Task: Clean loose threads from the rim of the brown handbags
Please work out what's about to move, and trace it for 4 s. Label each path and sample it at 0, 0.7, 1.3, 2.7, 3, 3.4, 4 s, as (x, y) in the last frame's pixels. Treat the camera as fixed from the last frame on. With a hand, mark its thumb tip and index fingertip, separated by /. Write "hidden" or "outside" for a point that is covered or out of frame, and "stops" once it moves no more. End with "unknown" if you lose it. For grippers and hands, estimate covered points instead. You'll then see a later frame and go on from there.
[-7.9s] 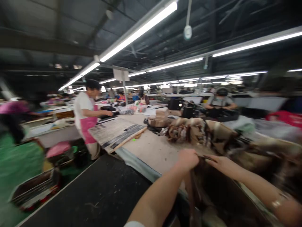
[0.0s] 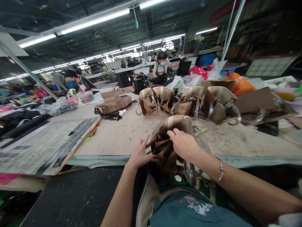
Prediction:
left hand: (154, 155)/(149, 136) (167, 159)/(168, 159) (179, 150)/(182, 146) (155, 137)/(155, 139) (155, 136)/(154, 140) (155, 136)/(155, 140) (162, 136)/(156, 128)
right hand: (177, 140)/(172, 137) (169, 142)/(173, 144) (170, 136)/(170, 135) (169, 126)/(169, 127) (167, 124)/(169, 124) (167, 124)/(167, 119) (167, 123)/(167, 123)

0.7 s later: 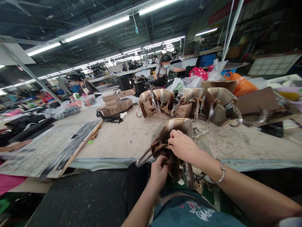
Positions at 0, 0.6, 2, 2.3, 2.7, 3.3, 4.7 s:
left hand: (167, 162)/(168, 161) (179, 152)/(182, 148) (155, 140)/(155, 142) (154, 139)/(154, 142) (154, 139)/(154, 143) (161, 138)/(155, 130) (170, 125)/(167, 126)
right hand: (168, 145)/(172, 147) (168, 139)/(169, 138) (168, 128)/(169, 129) (167, 126)/(169, 126) (166, 126)/(166, 121) (166, 125)/(167, 125) (174, 121)/(173, 120)

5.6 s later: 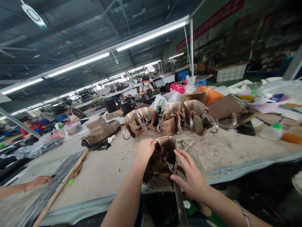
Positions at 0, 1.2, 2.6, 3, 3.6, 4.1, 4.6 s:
brown handbag: (161, 161) (149, 174) (149, 174) (148, 176) (149, 179) stops
left hand: (156, 142)/(153, 144) (129, 170)/(124, 176) (144, 158)/(141, 159) (145, 157)/(142, 157) (145, 154)/(142, 155) (145, 153)/(142, 153) (140, 163)/(137, 163)
right hand: (174, 174)/(176, 151) (166, 157)/(158, 147) (154, 159)/(153, 157) (154, 158)/(154, 159) (151, 158)/(153, 157) (149, 158)/(149, 153) (155, 154)/(159, 157)

